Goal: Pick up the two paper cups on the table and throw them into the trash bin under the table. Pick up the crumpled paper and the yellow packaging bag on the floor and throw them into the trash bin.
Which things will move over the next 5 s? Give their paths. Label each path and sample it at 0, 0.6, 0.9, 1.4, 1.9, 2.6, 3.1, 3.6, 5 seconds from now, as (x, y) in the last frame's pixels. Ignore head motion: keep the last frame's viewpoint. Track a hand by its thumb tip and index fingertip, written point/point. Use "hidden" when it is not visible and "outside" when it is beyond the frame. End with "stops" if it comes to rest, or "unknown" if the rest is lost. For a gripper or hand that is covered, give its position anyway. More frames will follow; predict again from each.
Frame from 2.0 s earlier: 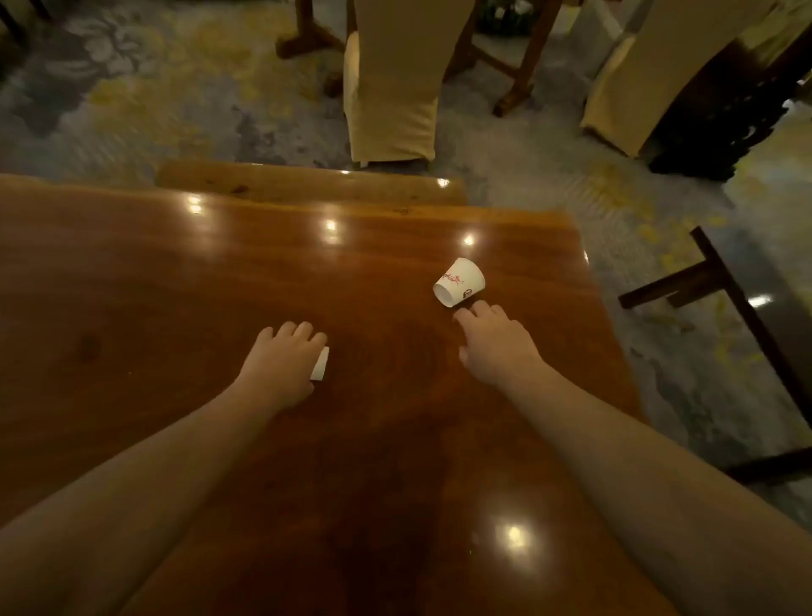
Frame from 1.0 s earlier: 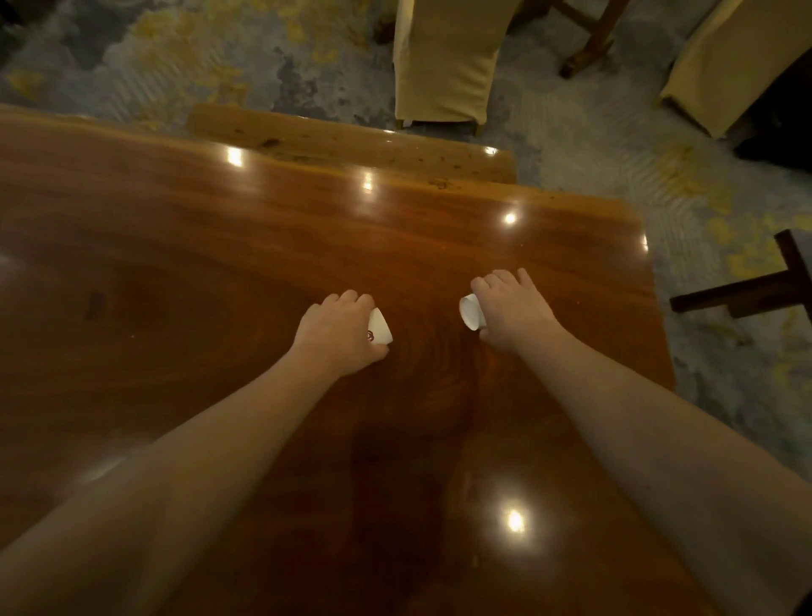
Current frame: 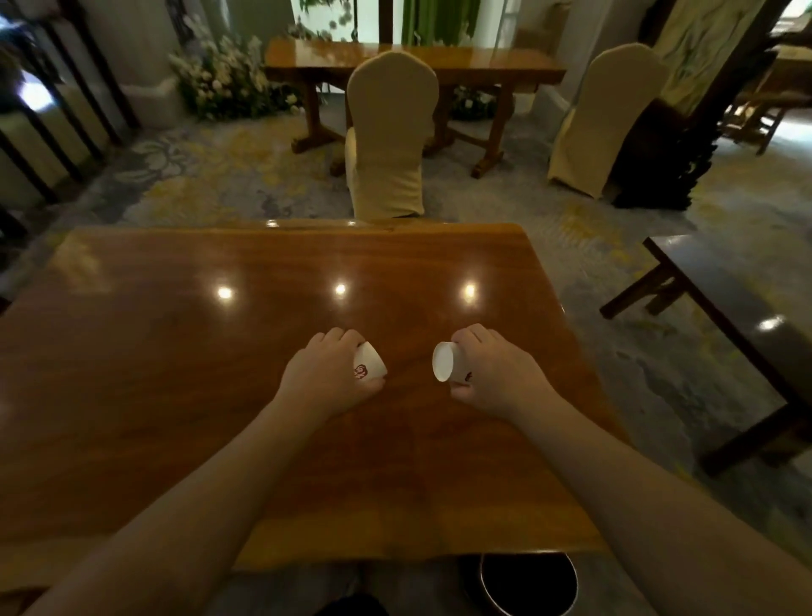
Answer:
white paper cup with red print: (368, 362) (450, 594) outside outside outside outside (532, 584) (542, 593) hidden
white paper cup with red print: (449, 362) (562, 562) outside outside outside outside (561, 577) outside hidden
left hand: (389, 378)/(364, 341) (486, 602)/(422, 534) outside outside outside outside/(547, 603) (544, 594)/(515, 565) (529, 608)/(507, 593) unknown
right hand: (449, 390)/(452, 343) (553, 588)/(536, 509) outside/(578, 613) outside outside outside/(607, 590) (559, 596)/(558, 558) (561, 606)/(555, 581) unknown

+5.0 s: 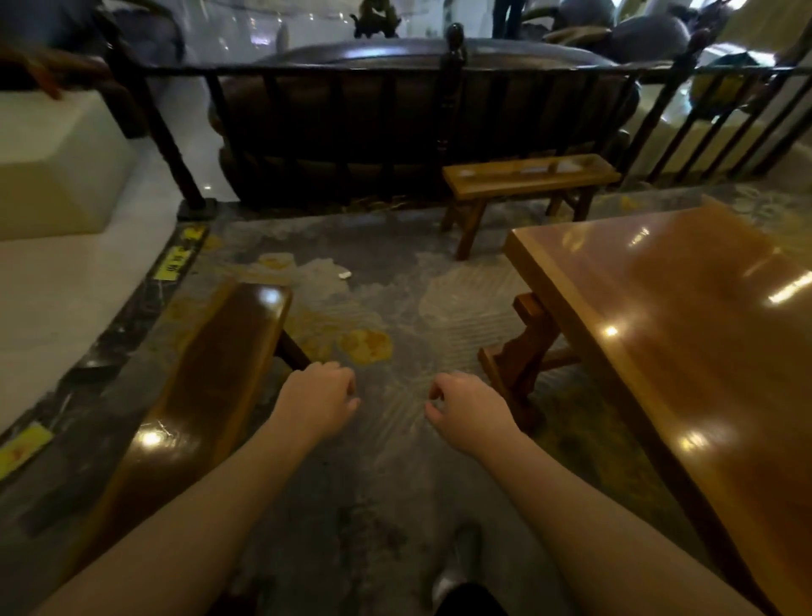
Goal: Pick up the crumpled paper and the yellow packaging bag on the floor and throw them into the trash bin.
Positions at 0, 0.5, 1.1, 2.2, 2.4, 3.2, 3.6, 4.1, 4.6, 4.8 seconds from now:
crumpled white paper: (345, 274) (345, 274) (345, 274) (345, 274) (349, 277) (405, 218) (469, 175) (540, 153) (580, 147) (595, 154)
left hand: (361, 397)/(353, 393) (386, 259)/(379, 258) (364, 199)/(360, 201) (352, 274)/(348, 270) (347, 279)/(344, 275) (405, 219)/(404, 219) (470, 174)/(469, 174) (540, 152)/(540, 152) (580, 145)/(580, 147) (596, 153)/(594, 154)
right hand: (425, 399)/(433, 398) (428, 263)/(433, 266) (406, 200)/(410, 204) (400, 283)/(403, 279) (405, 291)/(404, 283) (431, 234)/(433, 238) (490, 195)/(492, 199) (567, 169)/(569, 173) (603, 159)/(605, 163) (617, 168)/(618, 172)

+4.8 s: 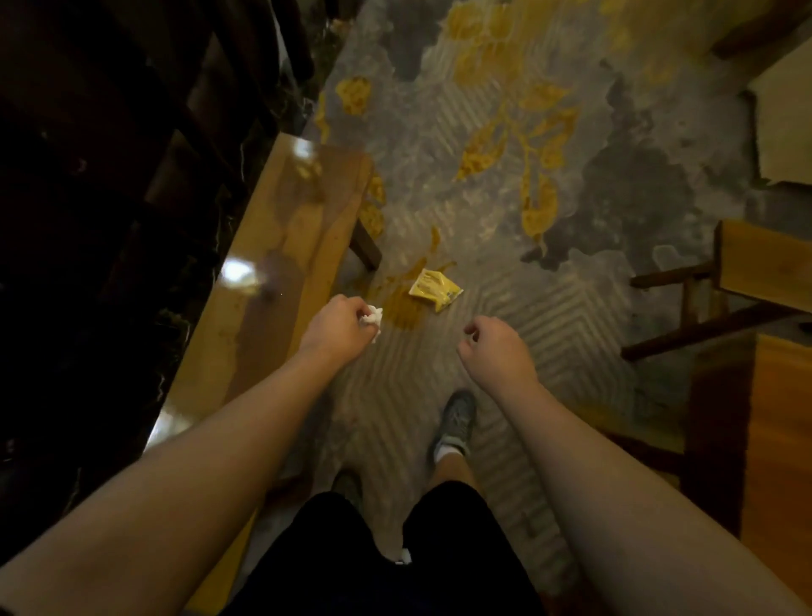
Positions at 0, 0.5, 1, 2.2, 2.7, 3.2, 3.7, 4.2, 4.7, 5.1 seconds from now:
crumpled white paper: (373, 318) (408, 280) (403, 295) (429, 230) (543, 172) outside outside outside outside hidden
yellow packaging bag: (435, 288) (435, 288) (436, 287) (476, 260) (618, 237) outside outside hidden hidden hidden
left hand: (377, 325)/(370, 317) (418, 273)/(410, 272) (405, 295)/(402, 292) (433, 223)/(429, 221) (555, 168)/(547, 162) outside outside unknown
right hand: (463, 339)/(468, 332) (478, 292)/(479, 281) (437, 303)/(443, 292) (480, 261)/(483, 257) (627, 251)/(640, 240) outside outside unknown

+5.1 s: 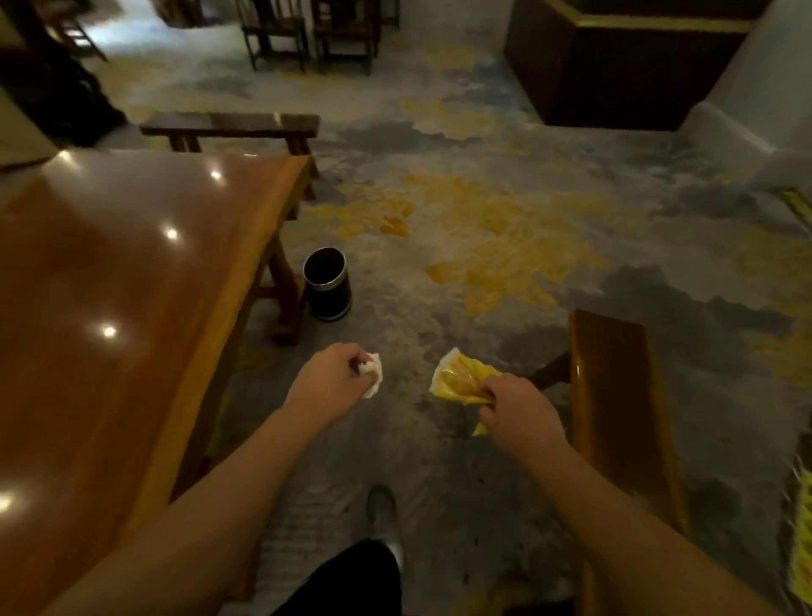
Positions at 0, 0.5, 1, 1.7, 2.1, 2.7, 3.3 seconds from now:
crumpled white paper: (370, 372) (404, 248) (396, 202) (366, 196) (338, 195) (325, 255) hidden
yellow packaging bag: (462, 380) (469, 252) (442, 191) (389, 172) (365, 175) (331, 236) (324, 251)
left hand: (374, 374)/(367, 371) (406, 251)/(401, 249) (398, 202)/(394, 198) (364, 196)/(360, 198) (337, 196)/(334, 198) (327, 253)/(323, 262) (323, 258)/(320, 258)
right hand: (486, 401)/(484, 397) (488, 263)/(482, 260) (459, 195)/(452, 195) (402, 169)/(397, 170) (375, 171)/(371, 173) (338, 229)/(334, 233) (334, 240)/(331, 244)

